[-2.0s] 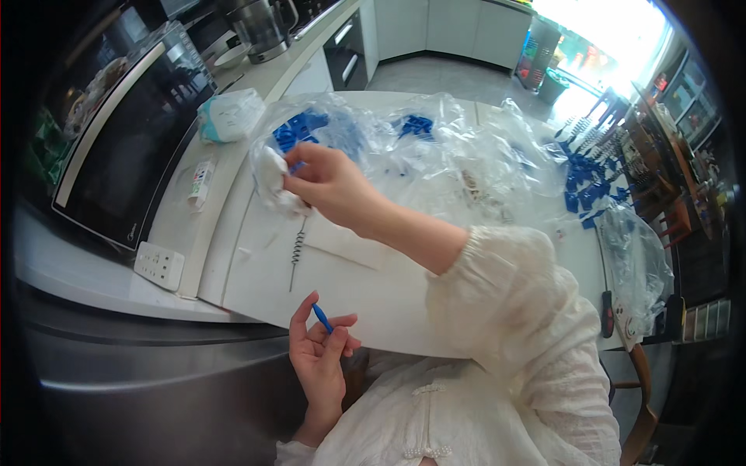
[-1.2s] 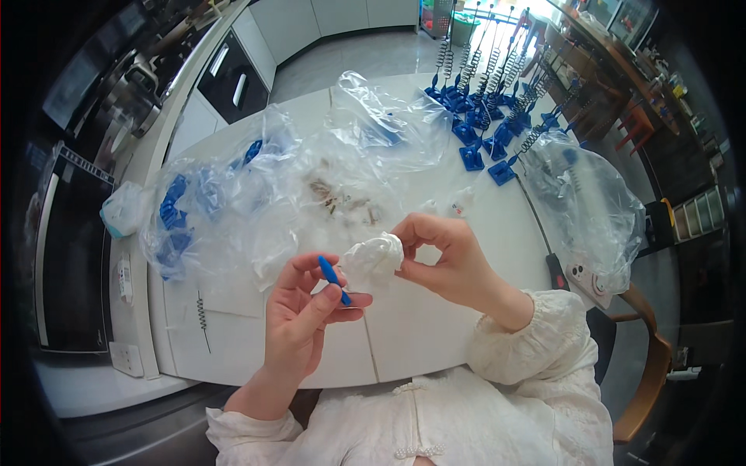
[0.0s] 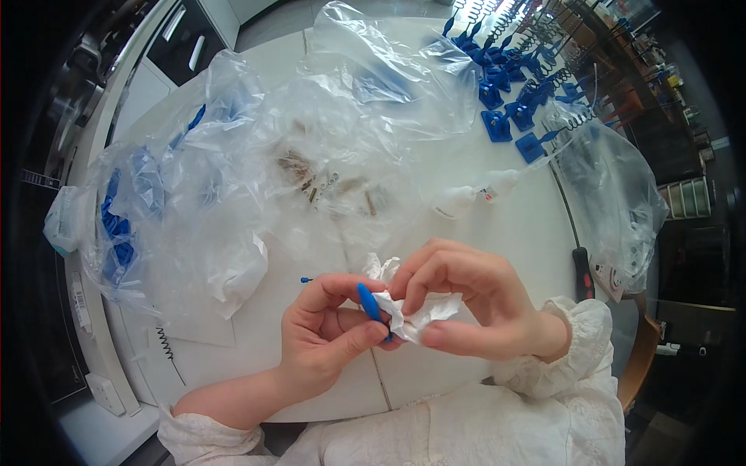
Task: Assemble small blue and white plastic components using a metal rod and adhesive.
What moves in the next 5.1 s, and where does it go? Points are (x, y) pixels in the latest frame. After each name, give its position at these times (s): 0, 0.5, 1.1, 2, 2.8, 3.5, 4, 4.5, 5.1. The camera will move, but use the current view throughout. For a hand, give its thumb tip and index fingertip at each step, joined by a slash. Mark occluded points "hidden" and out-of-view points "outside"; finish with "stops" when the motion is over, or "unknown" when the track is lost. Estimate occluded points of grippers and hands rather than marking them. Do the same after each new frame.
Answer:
crumpled white tissue: (406, 306) (400, 291) (391, 300) (410, 306) (417, 300) (412, 300) (413, 323) (408, 315) (406, 324)
blue spindle-shaped plastic piece: (371, 306) (379, 299) (366, 302) (386, 308) (391, 306) (388, 301) (387, 320) (372, 309) (373, 331)
left hand: (372, 332)/(370, 282) (379, 336)/(365, 286) (377, 338)/(361, 270) (391, 337)/(388, 312) (387, 322)/(395, 315) (384, 331)/(377, 340) (382, 342)/(369, 350) (372, 332)/(368, 347) (380, 341)/(376, 351)
right hand: (428, 335)/(413, 323) (420, 290)/(408, 268) (427, 318)/(409, 323) (405, 309)/(404, 279) (421, 300)/(399, 292) (394, 312)/(386, 291) (396, 335)/(384, 319) (401, 317)/(378, 300) (392, 331)/(382, 321)

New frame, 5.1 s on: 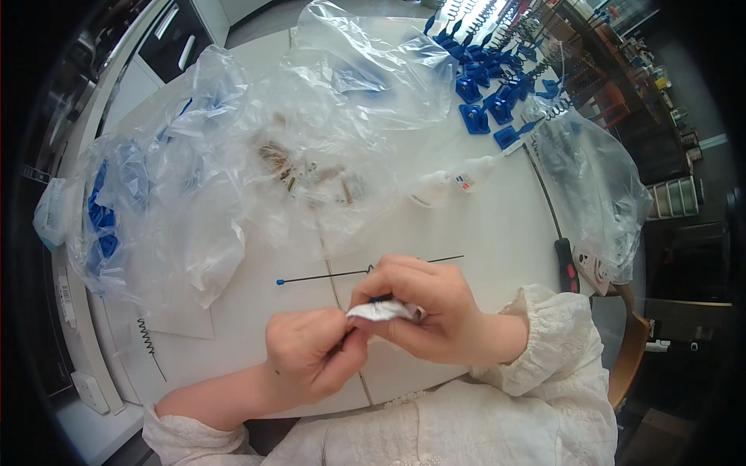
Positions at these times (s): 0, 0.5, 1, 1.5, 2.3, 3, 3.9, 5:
crumpled white tissue: (384, 312) (398, 315) (390, 329) (403, 298) (388, 314) (389, 330) (391, 311) (396, 312)
blue spindle-shaped plastic piece: (351, 320) (371, 316) (381, 301) (345, 283) (366, 303) (380, 311) (343, 294) (362, 314)
left hand: (358, 331)/(354, 341) (366, 327)/(371, 333) (369, 323)/(375, 329) (330, 306)/(348, 332) (358, 326)/(355, 332) (365, 340)/(368, 325) (335, 317)/(344, 338) (352, 331)/(342, 337)
right hand: (369, 320)/(359, 308) (386, 319)/(368, 309) (389, 303)/(370, 289) (400, 298)/(392, 281) (381, 318)/(364, 290) (369, 345)/(350, 309) (378, 313)/(381, 290) (370, 326)/(370, 295)

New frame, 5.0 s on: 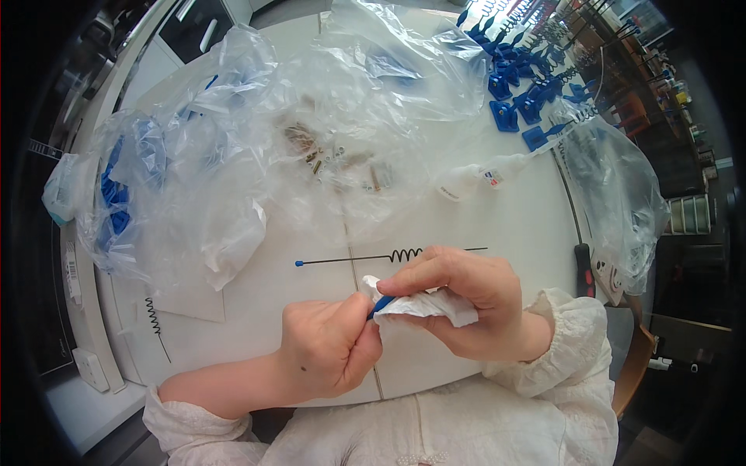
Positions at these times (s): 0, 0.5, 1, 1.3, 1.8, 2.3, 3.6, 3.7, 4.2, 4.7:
crumpled white tissue: (420, 305) (420, 302) (424, 284) (389, 261) (383, 260) (374, 264) (376, 274) (375, 276) (375, 267) (391, 277)
blue spindle-shaped plastic piece: (381, 305) (377, 303) (364, 275) (357, 273) (367, 282) (367, 298) (380, 300) (379, 301) (376, 294) (372, 287)
left hand: (369, 322)/(359, 328) (372, 321)/(363, 318) (359, 303)/(353, 316) (353, 293)/(352, 309) (366, 307)/(350, 327) (370, 311)/(361, 322) (375, 309)/(365, 316) (376, 310)/(365, 316) (374, 309)/(370, 309) (364, 309)/(369, 321)
right hand: (391, 318)/(394, 286) (391, 313)/(387, 286) (405, 301)/(400, 264) (430, 289)/(411, 280) (410, 287)/(414, 270) (395, 294)/(391, 273) (404, 299)/(399, 286) (403, 301)/(398, 285) (402, 296)/(390, 273) (409, 279)/(401, 252)

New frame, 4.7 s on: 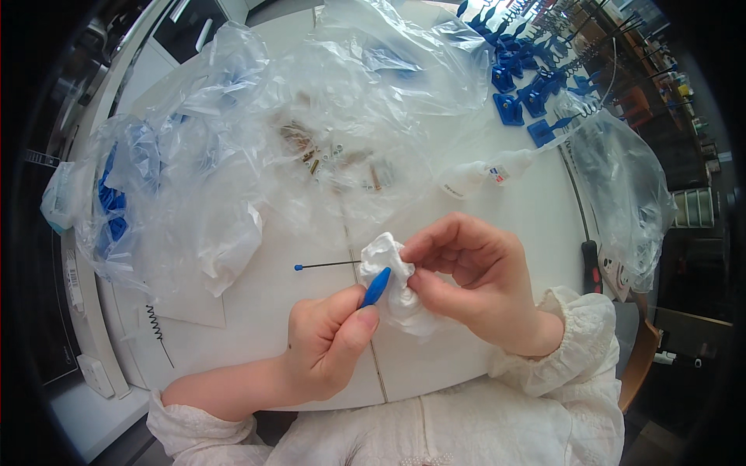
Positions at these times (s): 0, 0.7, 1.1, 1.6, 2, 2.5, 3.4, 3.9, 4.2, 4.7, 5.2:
crumpled white tissue: (394, 277) (400, 258) (267, 370) (152, 338) hidden hidden (134, 339) stops
blue spindle-shaped plastic piece: (375, 288) (400, 296) (289, 300) (138, 296) (145, 289) (144, 295) (128, 299) stops
clear plastic bag of small blue caps: (406, 58) (406, 58) (406, 58) (406, 58) (406, 58) (406, 58) (406, 58) (398, 63) (388, 59) stops
left hand: (366, 312)/(372, 324) (385, 304)/(402, 282) (271, 326)/(246, 298) (138, 308)/(127, 297) (148, 300)/(140, 297) (146, 302)/(131, 294) (379, 9)/outside (343, 77)/(349, 67) (163, 85)/(171, 78) (206, 118)/(196, 106) (208, 118)/(200, 114)
right hand: (413, 281)/(404, 253) (426, 288)/(430, 257) (419, 295)/(447, 258) (403, 311)/(404, 311) (399, 318)/(401, 318) (390, 329)/(381, 323) (360, 357)/(380, 346) (360, 360)/(374, 351) (367, 349)/(368, 333) (414, 66)/(402, 16) (415, 54)/(408, 52)

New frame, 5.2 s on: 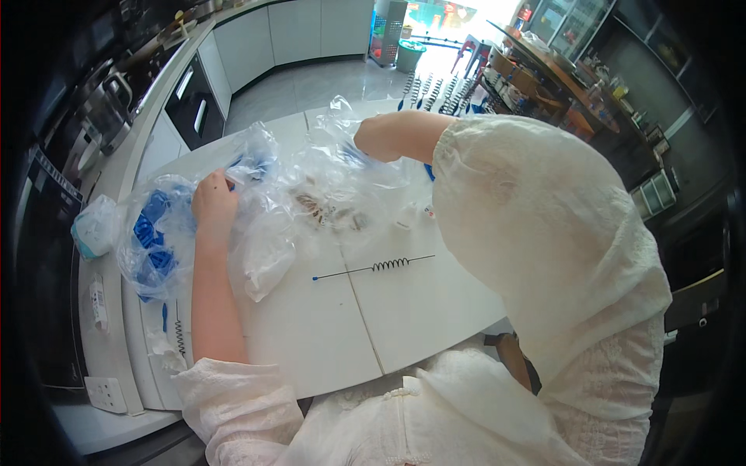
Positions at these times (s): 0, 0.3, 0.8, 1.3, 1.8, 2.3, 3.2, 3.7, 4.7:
short blue cylindrical plastic piece: hidden (233, 171) (250, 135) (270, 134) (345, 220) (370, 260) (366, 282) (363, 278) (369, 284)
white glue bottle: (407, 217) (407, 217) (407, 217) (407, 217) (407, 217) (407, 217) (419, 246) (413, 256) (421, 261)
left hand: (232, 190)/(225, 186) (230, 178)/(222, 171) (254, 142)/(253, 127) (276, 144)/(274, 125) (336, 228)/(328, 218) (373, 269)/(379, 256) (365, 292)/(369, 275) (358, 287)/(360, 272) (363, 294)/(363, 279)
right hand: (372, 146)/(368, 144) (363, 154)/(360, 153) (358, 154)/(353, 153) (342, 130)/(339, 126) (391, 295)/(397, 287) (411, 234)/(424, 211) (418, 266)/(407, 228) (416, 272)/(404, 240) (420, 278)/(413, 246)

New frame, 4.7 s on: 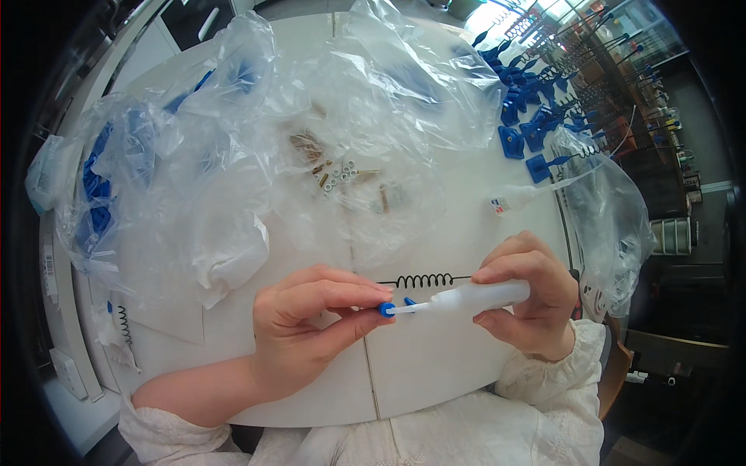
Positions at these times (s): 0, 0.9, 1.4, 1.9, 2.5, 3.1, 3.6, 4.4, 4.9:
short blue cylindrical plastic piece: (387, 309) (386, 307) (386, 307) (386, 308) (384, 305) (382, 302) (377, 303) (369, 302) (359, 308)
white glue bottle: (480, 297) (484, 296) (481, 298) (482, 302) (478, 299) (476, 294) (474, 293) (473, 284) (437, 318)
right hand: (468, 318)/(478, 275) (471, 318)/(482, 275) (468, 318)/(479, 277) (470, 321)/(479, 281) (466, 318)/(477, 277) (470, 314)/(479, 273) (468, 311)/(478, 276) (471, 309)/(481, 264) (441, 331)/(441, 297)

